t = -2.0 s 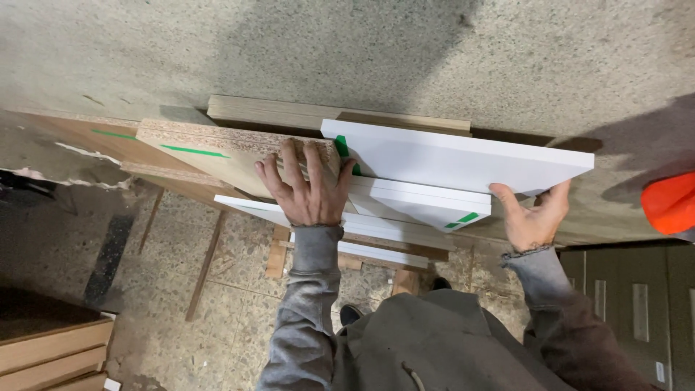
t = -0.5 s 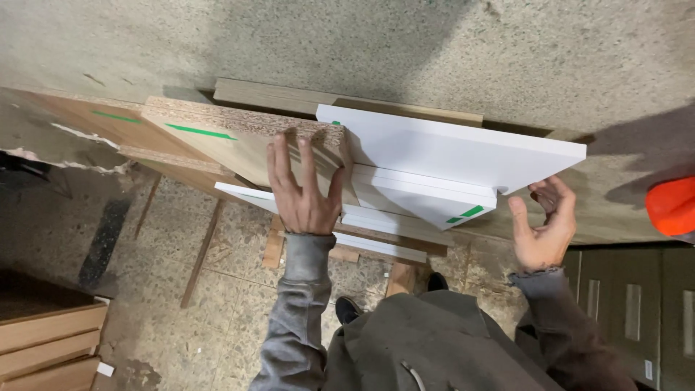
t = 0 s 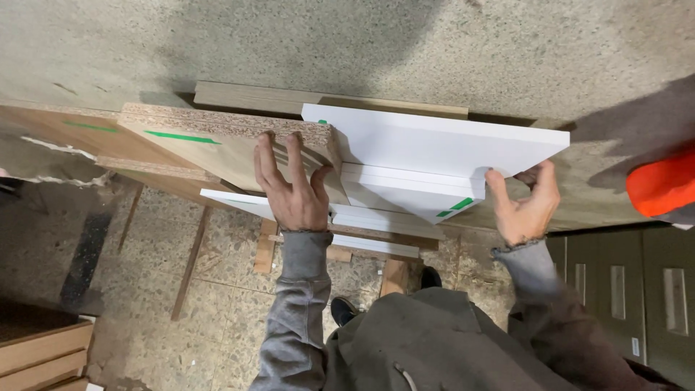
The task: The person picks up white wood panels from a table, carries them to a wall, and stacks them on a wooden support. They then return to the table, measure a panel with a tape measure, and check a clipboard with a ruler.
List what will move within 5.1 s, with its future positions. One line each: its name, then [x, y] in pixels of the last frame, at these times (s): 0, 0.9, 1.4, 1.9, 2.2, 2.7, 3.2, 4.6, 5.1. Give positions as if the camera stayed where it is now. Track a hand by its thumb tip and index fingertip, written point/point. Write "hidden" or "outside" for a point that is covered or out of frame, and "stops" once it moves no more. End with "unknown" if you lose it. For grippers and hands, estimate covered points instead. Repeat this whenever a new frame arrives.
wider white panel with green tape: [437, 141] [438, 142] [436, 141] [432, 145] [429, 144] [417, 150] [430, 153] [427, 151] [423, 154]
left hand: [330, 160]/[290, 137] [328, 163]/[290, 135] [330, 169]/[289, 141] [334, 179]/[293, 150] [341, 182]/[296, 149] [343, 185]/[296, 151] [338, 186]/[293, 150] [344, 187]/[296, 149] [345, 186]/[297, 149]
right hand: [495, 168]/[525, 153] [493, 164]/[541, 139] [489, 170]/[524, 139] [496, 177]/[518, 148] [489, 175]/[514, 152] [487, 174]/[499, 160] [485, 170]/[493, 156] [487, 181]/[499, 169] [485, 178]/[494, 164]

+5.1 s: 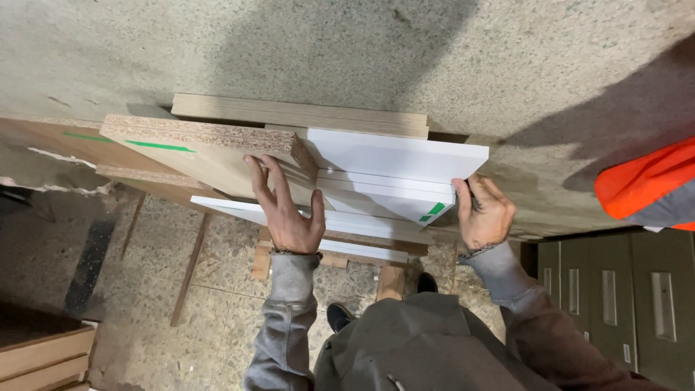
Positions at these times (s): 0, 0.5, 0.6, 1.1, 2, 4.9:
left hand: [317, 189]/[265, 154] [314, 193]/[264, 157] [311, 195]/[263, 163] [374, 221]/[341, 198] [307, 275]/[288, 263] [305, 314]/[303, 305]
right hand: [456, 181]/[465, 168] [464, 182]/[472, 170] [475, 184]/[485, 171] [439, 213]/[464, 191] [437, 261]/[445, 242] [489, 242]/[514, 212]

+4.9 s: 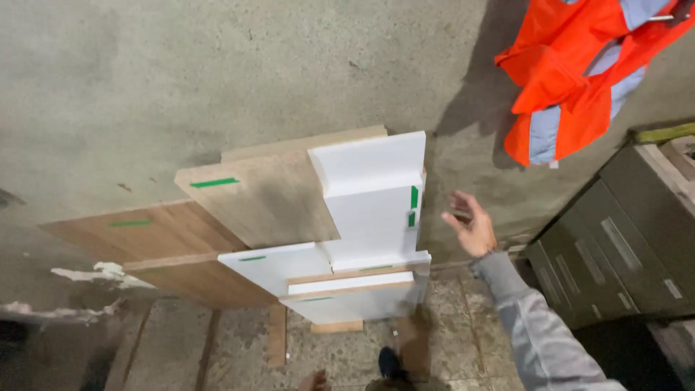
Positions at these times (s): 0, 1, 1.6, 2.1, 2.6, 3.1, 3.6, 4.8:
wider white panel with green tape: [369, 163] [359, 136] [381, 55] [302, 75] [319, 152] [323, 146] [346, 138] [419, 228]
narrow white panel with green tape: [374, 185] [394, 144] [401, 75] [373, 45] [389, 108] [394, 118] [341, 119] [347, 199]
left hand: [320, 359]/[317, 351] [405, 112]/[398, 99] [365, 37]/[354, 28] [248, 28]/[250, 34] [265, 81]/[270, 88] [278, 81]/[282, 85] [332, 119]/[331, 116] [304, 175]/[307, 167]
right hand: [444, 216]/[454, 192] [416, 141]/[417, 135] [431, 79]/[436, 68] [418, 41]/[417, 26] [404, 54]/[394, 49] [414, 60]/[405, 55] [364, 81]/[361, 67] [424, 222]/[411, 215]

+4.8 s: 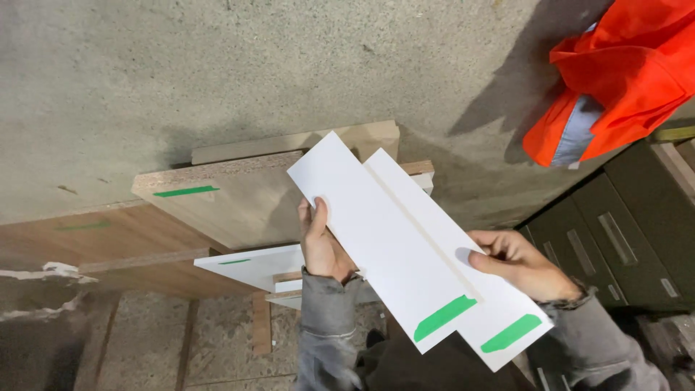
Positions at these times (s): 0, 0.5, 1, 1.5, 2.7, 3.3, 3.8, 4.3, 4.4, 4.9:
wider white panel with green tape: [456, 261] [475, 213] [446, 272] [490, 188] [536, 188] [525, 178] [517, 175] [473, 185] [465, 187] [499, 198]
narrow white panel with green tape: [380, 239] [363, 239] [385, 190] [443, 156] [512, 157] [492, 150] [488, 150] [441, 151] [436, 150] [427, 137]
left hand: [317, 200]/[317, 185] [319, 240]/[318, 226] [364, 220]/[358, 208] [367, 160]/[323, 129] [351, 214]/[353, 197] [350, 202]/[354, 185] [347, 204]/[356, 187] [348, 203]/[361, 185] [341, 204]/[365, 185] [343, 202]/[361, 180]
right hand: [469, 260]/[447, 245] [493, 238]/[484, 200] [478, 262]/[460, 247] [500, 197]/[487, 181] [557, 198]/[555, 177] [533, 190]/[529, 168] [517, 189]/[511, 173] [475, 194]/[465, 181] [467, 195]/[457, 183] [508, 204]/[501, 193]

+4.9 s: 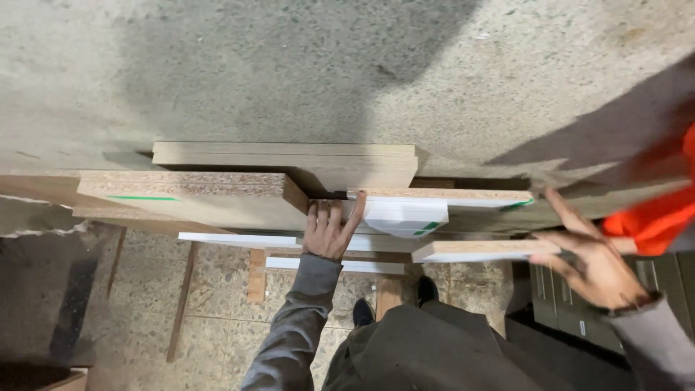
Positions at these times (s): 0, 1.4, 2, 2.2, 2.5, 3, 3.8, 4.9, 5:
wider white panel with green tape: [521, 251] [447, 185] [407, 189] [407, 187] [408, 188] [405, 184] [393, 180] [384, 174] [384, 174]
narrow white panel with green tape: [443, 198] [369, 234] [369, 234] [369, 234] [369, 234] [369, 234] [382, 212] [376, 199] [377, 198]
left hand: [336, 213]/[359, 193] [337, 214]/[350, 200] [338, 214]/[349, 202] [341, 215]/[351, 202] [336, 213]/[347, 204] [338, 216]/[349, 206] [330, 209]/[346, 194] [327, 209]/[333, 190] [327, 209]/[333, 190]
right hand: [531, 262]/[526, 246] [454, 194]/[463, 171] [395, 192]/[429, 169] [393, 191]/[425, 167] [391, 195]/[420, 169] [393, 195]/[423, 163] [445, 216]/[476, 177] [430, 229]/[458, 191] [427, 230]/[455, 193]

